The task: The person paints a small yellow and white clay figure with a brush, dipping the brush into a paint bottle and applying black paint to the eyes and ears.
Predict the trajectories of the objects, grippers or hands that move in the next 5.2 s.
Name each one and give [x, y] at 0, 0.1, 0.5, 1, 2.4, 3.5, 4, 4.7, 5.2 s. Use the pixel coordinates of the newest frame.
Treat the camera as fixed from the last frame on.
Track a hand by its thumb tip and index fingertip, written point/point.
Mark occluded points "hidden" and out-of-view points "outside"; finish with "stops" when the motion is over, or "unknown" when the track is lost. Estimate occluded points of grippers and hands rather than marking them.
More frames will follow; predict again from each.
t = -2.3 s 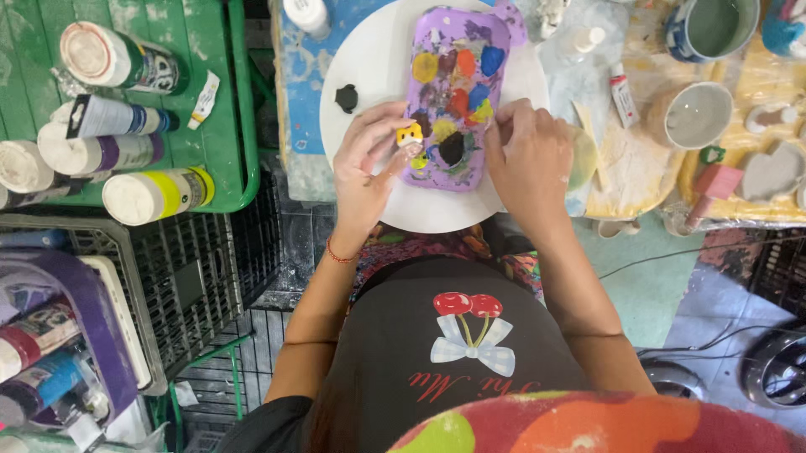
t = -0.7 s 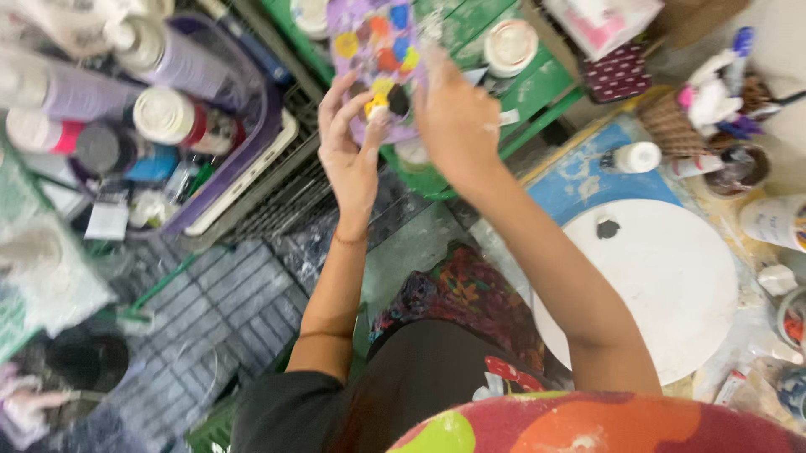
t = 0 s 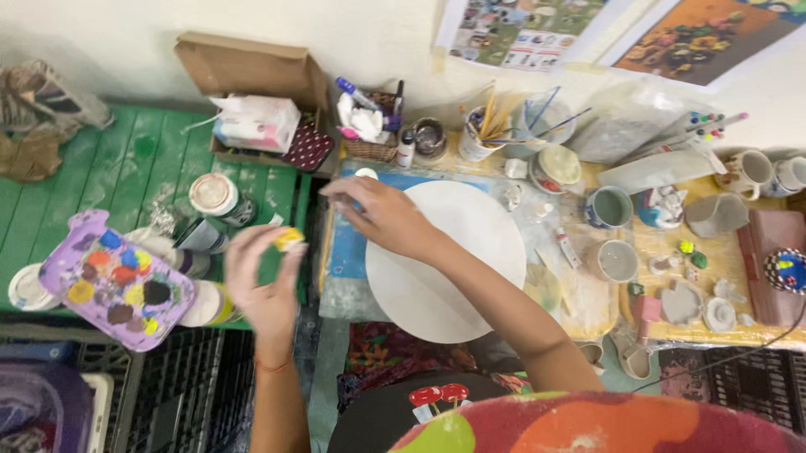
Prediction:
small yellow and white clay figure: [288, 239] [348, 242] [495, 275] [545, 234] [542, 228] [558, 226] stops
small white paint bottle: [365, 177] [365, 177] [365, 177] [365, 177] hidden hidden hidden hidden [478, 73]
left hand: [301, 248]/[282, 232] [358, 254]/[345, 234] [508, 292]/[509, 267] [558, 251]/[570, 231] [528, 234]/[522, 227] [550, 252]/[573, 204] [546, 246]/[567, 202] [495, 196]/[500, 157] [474, 112]/[463, 72]
right hand: [340, 207]/[328, 189] [392, 225]/[378, 205] [544, 269]/[542, 256] [598, 249]/[606, 233] [560, 242]/[568, 210] [562, 249]/[599, 210] [556, 247]/[587, 209] [518, 151]/[523, 128] [482, 85]/[494, 72]

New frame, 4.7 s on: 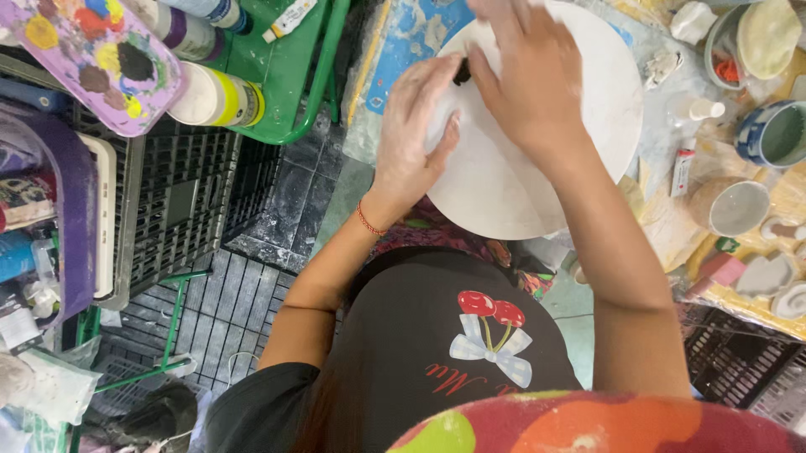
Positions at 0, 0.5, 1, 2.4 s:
small white paint bottle: hidden outside [472, 25] [510, 173]
white bottle cap: hidden hidden [480, 13] [525, 173]
left hand: [454, 117]/[453, 60] [427, 8]/outside [469, 66]/outside [496, 205]/[565, 123]
right hand: [480, 54]/[484, 19] outside [473, 37]/outside [541, 203]/[533, 149]

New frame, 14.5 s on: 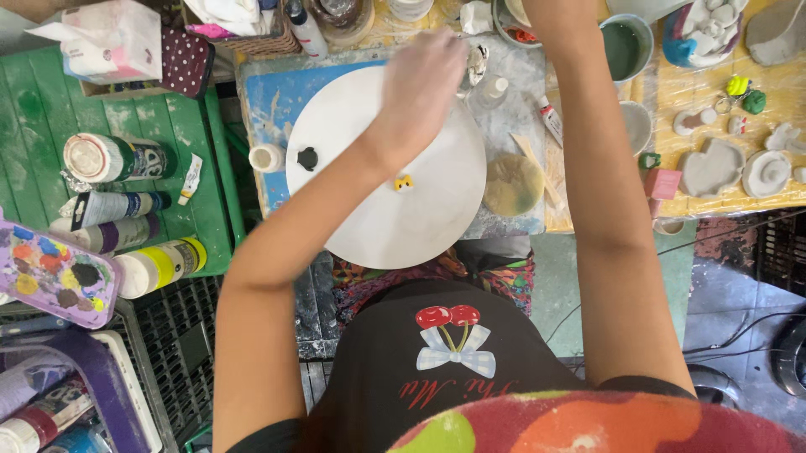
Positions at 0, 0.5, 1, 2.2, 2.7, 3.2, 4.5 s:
blue-handled paintbrush: hidden hidden hidden [540, 138] [524, 161] [538, 207] [531, 214]
crumpled white tissue: [476, 16] hidden hidden [576, 187] [561, 211] [557, 221] [560, 242]
left hand: [446, 74]/[453, 59] [483, 26]/outside [456, 27]/[461, 10] [546, 221]/[567, 164] [544, 231]/[563, 188] [537, 238]/[558, 195] [538, 263]/[556, 238]

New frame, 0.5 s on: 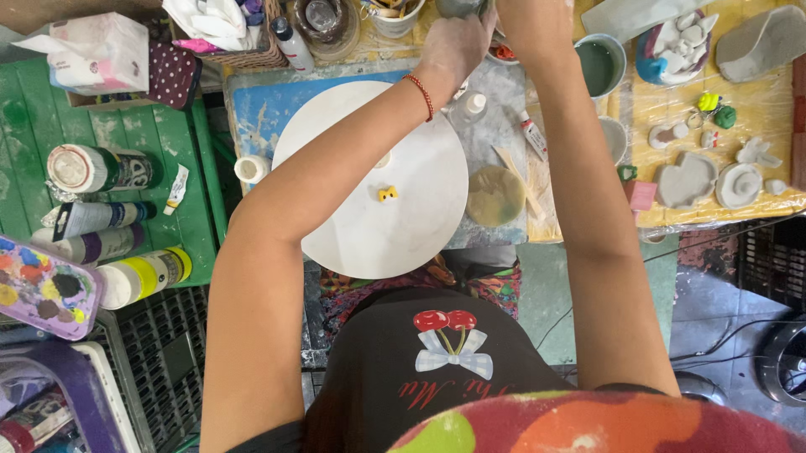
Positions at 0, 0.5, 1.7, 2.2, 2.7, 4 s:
blue-handled paintbrush: hidden hidden [523, 150] [508, 173] [523, 217] [516, 224]
crumpled white tissue: hidden hidden [553, 203] [540, 226] [534, 237] [537, 257]
left hand: [473, 33]/[485, 7] [444, 37]/[449, 19] [526, 234]/[547, 178] [526, 243]/[545, 201] [518, 251]/[539, 208] [519, 276]/[537, 251]

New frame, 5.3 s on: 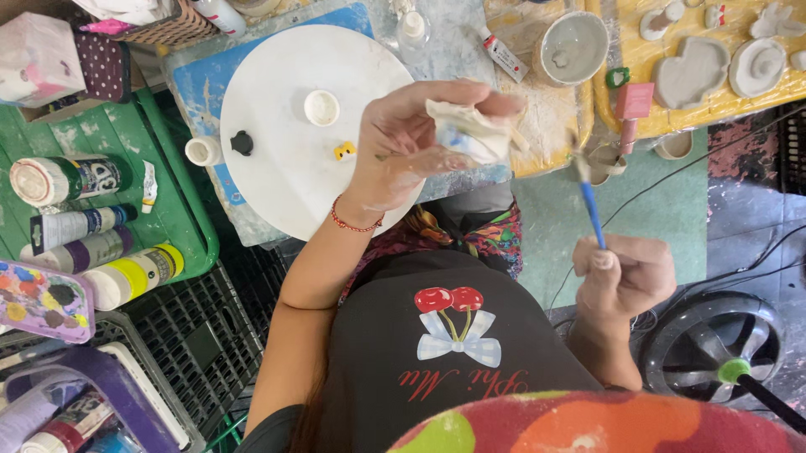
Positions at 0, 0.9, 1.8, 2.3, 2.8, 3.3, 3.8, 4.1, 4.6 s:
blue-handled paintbrush: [588, 195] [605, 199] [594, 194] [576, 196] [568, 198] [603, 224] [620, 219] [634, 216] [626, 231]
crumpled white tissue: [470, 131] [471, 130] [478, 145] [488, 164] [490, 161] [488, 169] [498, 187] [485, 186] [502, 199]
left hand: [462, 166]/[474, 99] [463, 161]/[481, 100] [470, 167]/[480, 126] [481, 186]/[496, 142] [486, 190]/[491, 139] [493, 196]/[491, 148] [498, 210]/[504, 167] [487, 211]/[494, 167] [501, 225]/[512, 183]
right hand: [609, 248]/[607, 243] [672, 236]/[663, 235] [663, 226]/[639, 241] [646, 226]/[629, 238] [637, 226]/[621, 238] [651, 236]/[659, 233] [682, 230]/[665, 213] [717, 209]/[666, 216] [702, 237]/[676, 223]

